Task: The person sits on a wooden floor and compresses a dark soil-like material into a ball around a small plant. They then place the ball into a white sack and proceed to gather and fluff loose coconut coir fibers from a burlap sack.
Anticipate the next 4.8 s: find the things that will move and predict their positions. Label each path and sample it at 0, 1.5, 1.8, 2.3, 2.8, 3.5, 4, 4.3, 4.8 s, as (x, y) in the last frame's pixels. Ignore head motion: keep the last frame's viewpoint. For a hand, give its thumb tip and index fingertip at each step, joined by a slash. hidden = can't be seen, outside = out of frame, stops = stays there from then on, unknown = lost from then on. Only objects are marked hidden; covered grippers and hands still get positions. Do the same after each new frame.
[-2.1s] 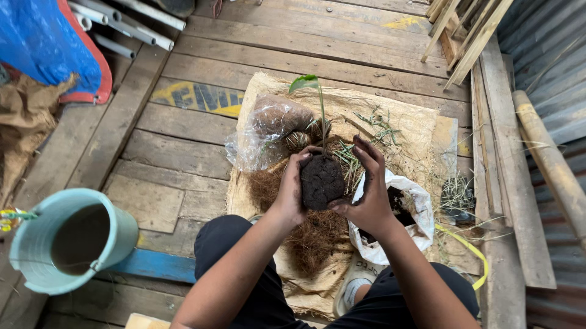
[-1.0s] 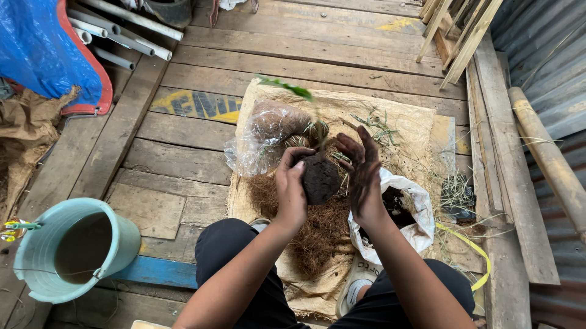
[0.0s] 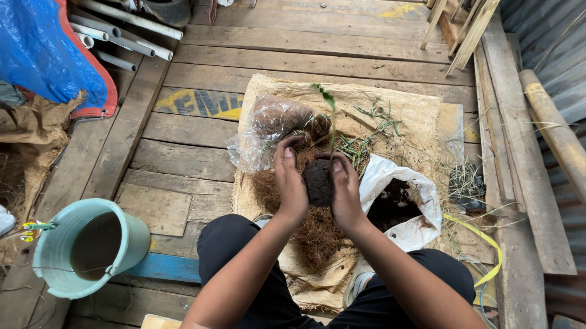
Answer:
dark soil ball with small green plant: (318, 181) (315, 166) (318, 171) (317, 174) (324, 178) (327, 177) (331, 177) stops
left hand: (288, 152)/(301, 143) (278, 148)/(303, 142) (286, 145)/(306, 146) (287, 150)/(304, 151) (312, 155)/(318, 156) (317, 155)/(323, 157) (302, 153)/(327, 157) (312, 155)/(329, 159) (316, 158)/(333, 163)
right hand: (338, 163)/(320, 161) (355, 174)/(338, 147) (356, 166)/(349, 140) (314, 187)/(332, 150) (332, 176)/(332, 155) (319, 204)/(340, 157) (323, 214)/(349, 149) (323, 218)/(343, 151) (326, 210)/(350, 153)

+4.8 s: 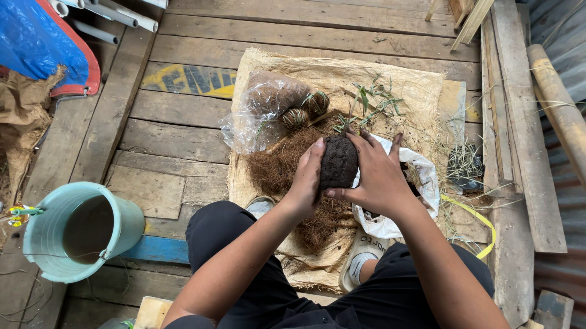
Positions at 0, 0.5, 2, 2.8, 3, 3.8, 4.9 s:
dark soil ball with small green plant: (337, 164) (337, 159) (342, 147) (348, 159) (349, 159) (346, 167) (348, 164)
left hand: (317, 141)/(336, 146) (318, 140)/(331, 142) (318, 147)/(327, 121) (356, 199)/(344, 128) (355, 193)/(344, 129) (343, 184)/(351, 155) (341, 193)/(353, 148)
right hand: (328, 197)/(354, 135) (327, 186)/(352, 136) (373, 139)/(359, 116) (372, 154)/(355, 137) (373, 159)/(357, 136) (338, 186)/(354, 142) (337, 193)/(358, 136)

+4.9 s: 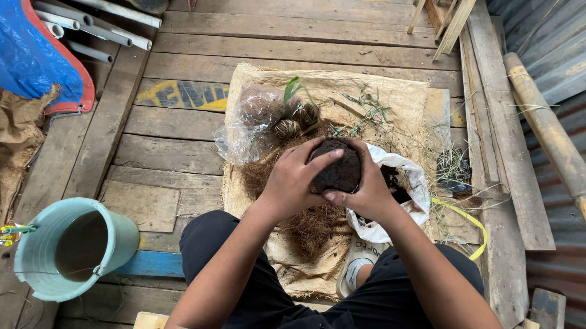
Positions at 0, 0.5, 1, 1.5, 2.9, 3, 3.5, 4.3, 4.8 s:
left hand: (331, 196)/(339, 151) (340, 200)/(344, 161) (338, 196)/(350, 163) (345, 192)/(337, 153) (345, 190)/(330, 141) (339, 189)/(328, 142) (350, 201)/(331, 145) (343, 201)/(336, 149) (331, 202)/(338, 154)
right hand: (326, 196)/(344, 140) (343, 179)/(341, 143) (343, 181)/(343, 144) (344, 182)/(347, 143) (333, 164)/(347, 138) (327, 166)/(342, 138) (378, 147)/(342, 139) (361, 161)/(341, 136) (349, 179)/(335, 143)

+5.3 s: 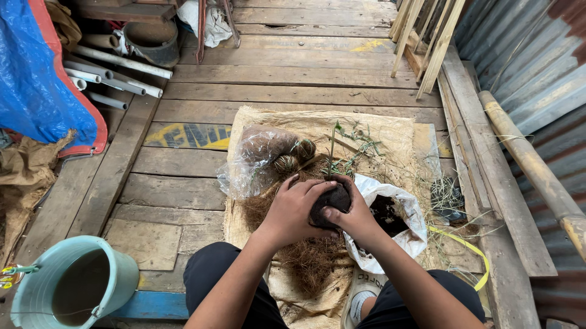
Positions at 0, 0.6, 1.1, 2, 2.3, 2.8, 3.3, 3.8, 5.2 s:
dark soil ball with small green plant: (331, 205) (332, 205) (335, 194) (329, 208) (333, 217) (340, 205) (340, 191) (306, 201) (309, 202)
left hand: (334, 236)/(333, 182) (341, 233)/(327, 185) (340, 226)/(325, 174) (339, 241)/(325, 188) (343, 251)/(323, 193) (344, 242)/(328, 186) (319, 204)/(324, 165) (269, 182)/(312, 178) (276, 183)/(311, 182)
right hand: (325, 211)/(332, 179) (366, 179)/(332, 172) (329, 196)/(338, 172) (355, 204)/(330, 175) (372, 187)/(328, 174) (373, 189)/(343, 174) (362, 177)/(354, 167) (320, 204)/(319, 173) (337, 179)/(317, 163)

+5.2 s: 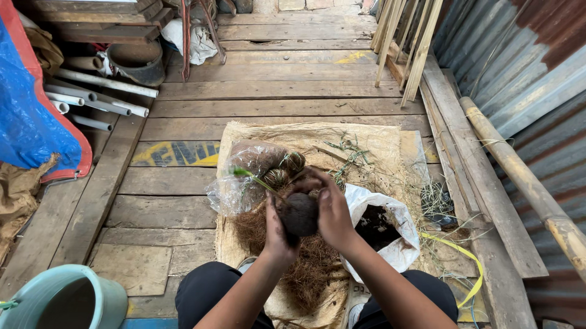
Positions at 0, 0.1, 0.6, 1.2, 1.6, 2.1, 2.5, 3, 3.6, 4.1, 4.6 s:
dark soil ball with small green plant: (299, 215) (305, 217) (298, 210) (294, 203) (310, 218) (310, 201) (294, 207) (309, 221) (303, 215) (299, 199) (310, 210)
left hand: (265, 197)/(300, 194) (271, 196)/(307, 188) (261, 191)/(286, 178) (246, 190)/(265, 163) (262, 197)/(283, 164) (263, 198)/(271, 165) (266, 185)/(290, 179) (279, 198)/(290, 161) (244, 190)/(261, 169) (263, 186)/(291, 180) (282, 192)/(306, 191)
right hand: (325, 191)/(304, 175) (333, 183)/(313, 168) (316, 191)/(290, 182) (340, 195)/(317, 177) (350, 183)/(310, 170) (345, 185)/(315, 177) (332, 199)/(310, 170) (345, 193)/(319, 166) (338, 188)/(320, 183) (333, 188)/(312, 174) (337, 187)/(316, 178)

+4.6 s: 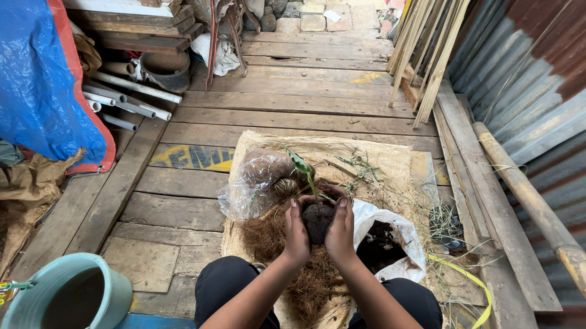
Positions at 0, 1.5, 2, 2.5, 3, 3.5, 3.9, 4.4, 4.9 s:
dark soil ball with small green plant: (318, 221) (319, 231) (330, 216) (298, 203) (318, 222) (310, 223) (305, 213) (324, 223) (319, 227)
left hand: (292, 201)/(315, 202) (307, 225)/(326, 214) (331, 220)/(320, 180) (282, 188)/(276, 190) (287, 207)/(312, 184) (257, 205)/(293, 189) (273, 199)/(305, 191) (295, 204)/(323, 201) (288, 199)/(314, 204)
right hand: (346, 200)/(326, 190) (337, 202)/(316, 195) (344, 193)/(329, 197) (352, 210)/(335, 182) (349, 204)/(328, 183) (300, 228)/(307, 206) (321, 217)/(320, 189) (362, 209)/(353, 182) (356, 211)/(345, 180)

